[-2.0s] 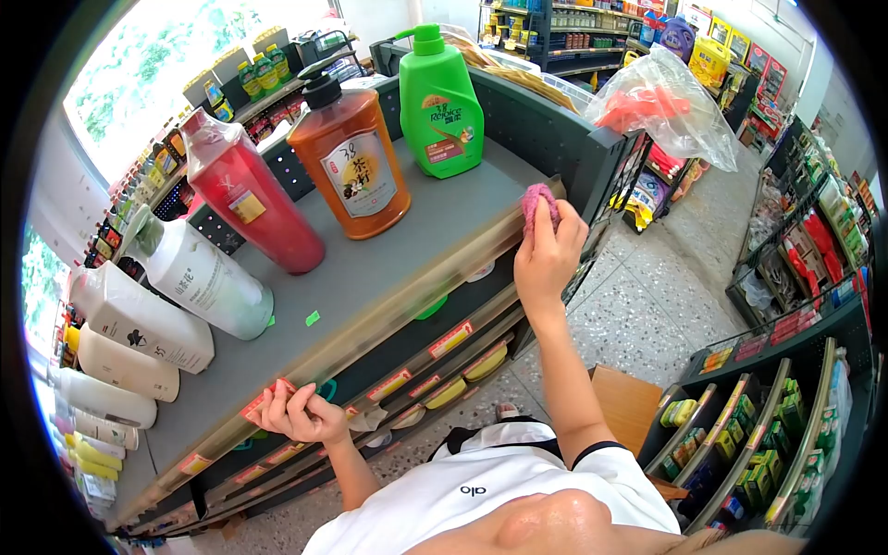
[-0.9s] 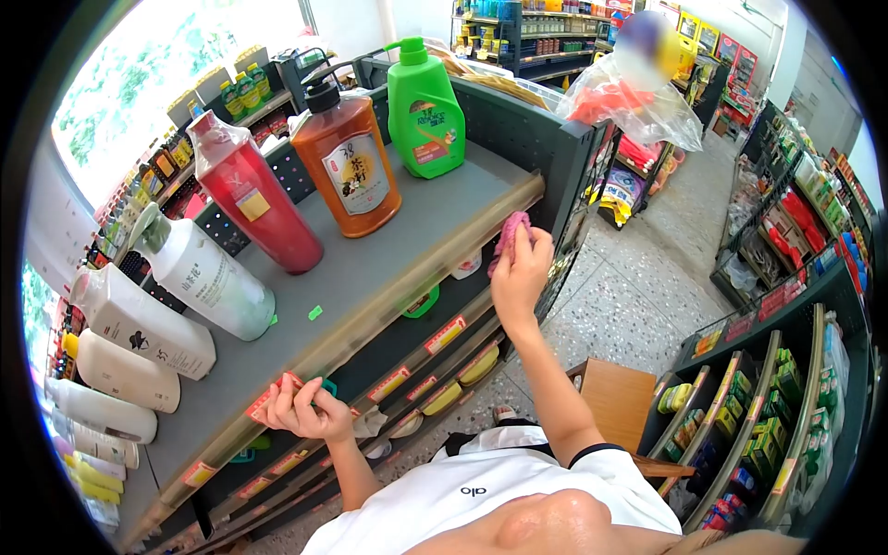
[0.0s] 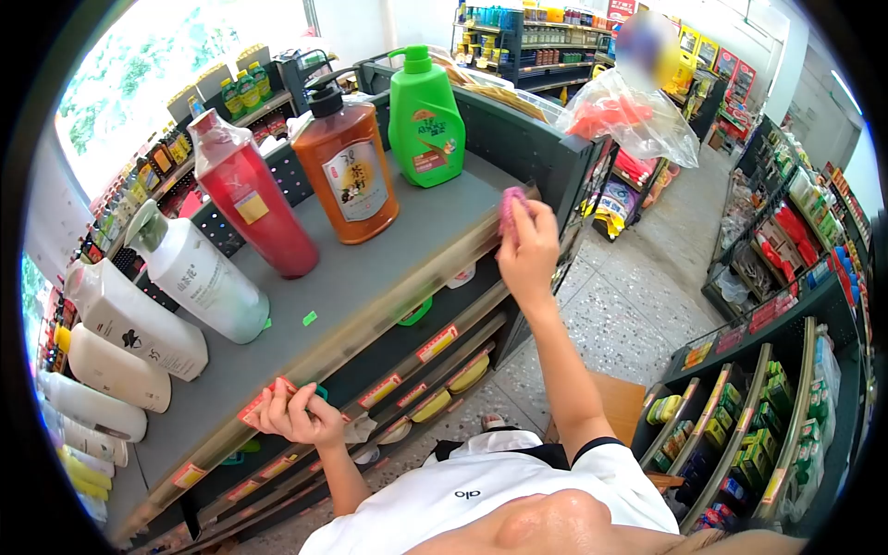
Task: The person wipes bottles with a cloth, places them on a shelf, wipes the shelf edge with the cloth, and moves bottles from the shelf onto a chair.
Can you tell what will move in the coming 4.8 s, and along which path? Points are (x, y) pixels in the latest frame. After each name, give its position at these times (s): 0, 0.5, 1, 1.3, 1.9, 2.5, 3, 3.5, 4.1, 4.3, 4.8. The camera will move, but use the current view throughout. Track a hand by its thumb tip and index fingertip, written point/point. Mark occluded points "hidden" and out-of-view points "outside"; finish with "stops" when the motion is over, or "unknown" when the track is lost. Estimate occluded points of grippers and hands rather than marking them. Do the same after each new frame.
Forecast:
pink cloth: (512, 208) (557, 151) (546, 211) (579, 141) (513, 118) (461, 65) (556, 70) (737, 128) (699, 413) (689, 433) (653, 452)
green pump bottle: (425, 125) (425, 125) (425, 125) (425, 125) (425, 125) (423, 124) (432, 126) (553, 144) (673, 393) (651, 409) (628, 433)
amber bottle with black pump: (346, 169) (346, 169) (346, 169) (346, 169) (346, 169) (346, 169) (348, 178) (405, 211) (627, 369) (633, 379) (613, 416)
left hand: (299, 392)/(308, 386) (298, 391)/(305, 385) (297, 394)/(306, 388) (299, 393)/(307, 387) (298, 392)/(306, 387) (316, 163)/(278, 124) (354, 93)/(316, 112) (417, 43)/(369, 50) (639, 368)/(632, 348) (632, 384)/(633, 371) (611, 432)/(615, 422)
right hand: (511, 224)/(514, 200) (561, 169)/(553, 148) (552, 233)/(543, 210) (584, 162)/(583, 138) (513, 116)/(517, 110) (390, 72)/(419, 65) (421, 63)/(438, 62) outside/(656, 34) (696, 377)/(704, 377) (667, 406)/(675, 408) (640, 431)/(645, 435)

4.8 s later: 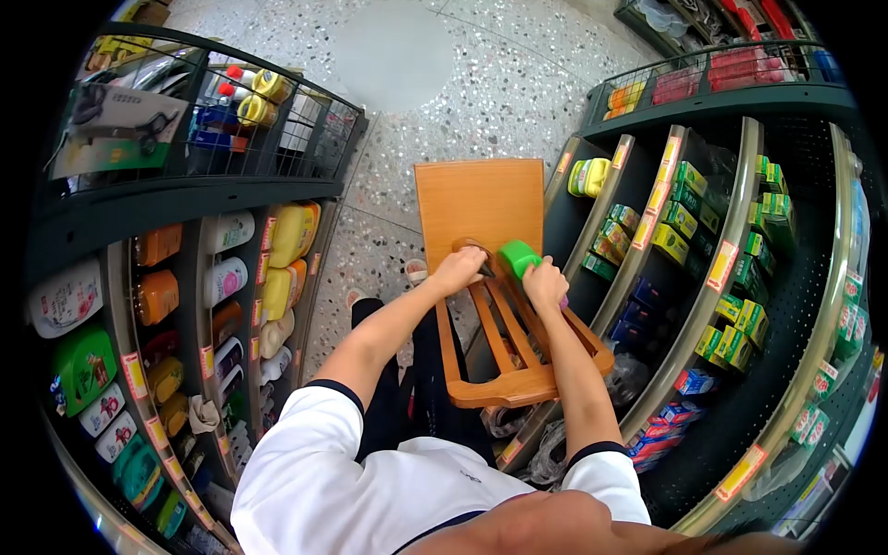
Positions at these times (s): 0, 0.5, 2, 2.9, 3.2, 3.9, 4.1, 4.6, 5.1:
pink cloth: (562, 300) hidden (498, 322) (390, 335) (244, 432) hidden hidden hidden hidden
green pump bottle: (519, 258) (377, 298) stops
amber bottle with black pump: (472, 254) (478, 263) (406, 323) stops
wooden chair: (488, 264) (488, 264) (440, 282) (399, 296) (383, 320) (382, 307) stops
left hand: (480, 277)/(480, 261) (480, 264)/(471, 237) (384, 347)/(373, 352) (363, 394)/(358, 390) (257, 461)/(251, 450) unknown
right hand: (532, 265)/(544, 268) (531, 282)/(553, 279) (487, 309)/(483, 273) (384, 330)/(352, 300) (360, 336)/(351, 303) unknown

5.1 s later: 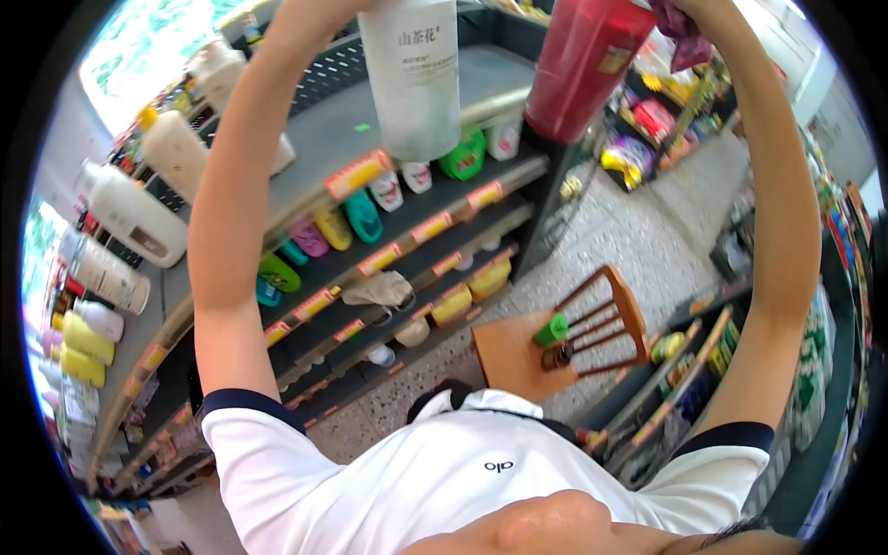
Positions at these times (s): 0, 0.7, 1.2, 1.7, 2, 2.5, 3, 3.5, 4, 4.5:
pink cloth: (683, 33) hidden hidden hidden hidden hidden (415, 99) (264, 39) (289, 31) (664, 21)
red bottle: (586, 62) (573, 362) (575, 378) (582, 366) stops
white bottle with grey-green pump: (412, 72) (539, 335) (535, 352) stops
square white bottle marked 35: (233, 94) (233, 94) (233, 94) (233, 94) (233, 94) (233, 94) (233, 94) (248, 110) (263, 97) (505, 106)
cream bottle with yellow pump: (175, 150) (175, 150) (175, 150) (175, 150) (175, 150) (175, 150) (175, 150) (190, 159) (192, 151) (351, 156)
left hand: outside (548, 334)/(544, 318) (543, 349)/(541, 336) (546, 355)/(545, 340) (539, 357)/(537, 336) (423, 323)/(407, 311) (152, 143)/(130, 140) (158, 107)/(144, 114) (156, 93)/(147, 98) outside/(331, 40)
right hand: outside (579, 354)/(590, 354) (580, 370)/(589, 374) (585, 359)/(594, 362) (580, 361)/(589, 360) (582, 342)/(591, 332) (399, 92)/(378, 74) (194, 75)/(222, 47) (224, 22)/(257, 16) outside

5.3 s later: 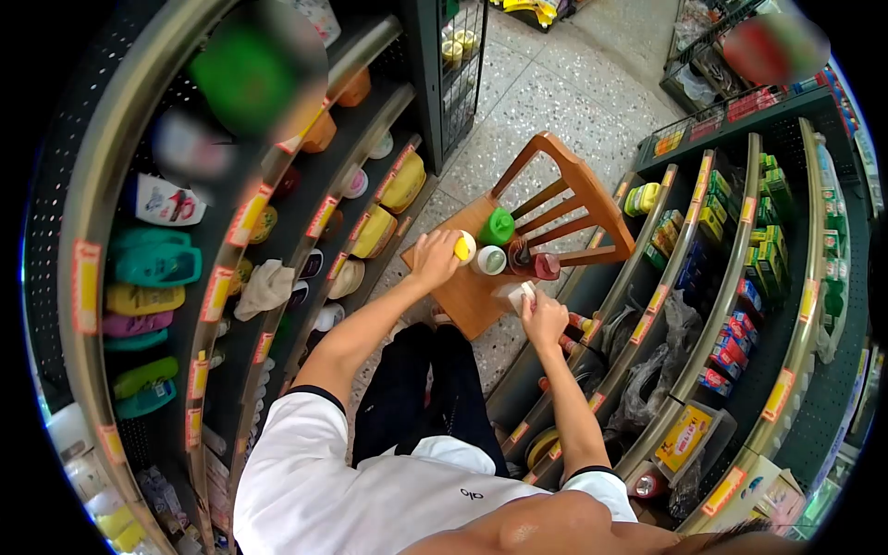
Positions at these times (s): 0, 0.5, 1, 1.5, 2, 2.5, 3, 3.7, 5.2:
left hand: (456, 252)/(460, 237) (467, 247)/(473, 233) (459, 256)/(462, 234) (236, 406)/(214, 399) unknown
right hand: (526, 296)/(535, 296) (514, 288)/(521, 292) (511, 293)/(526, 284) (367, 266)/(366, 243) unknown

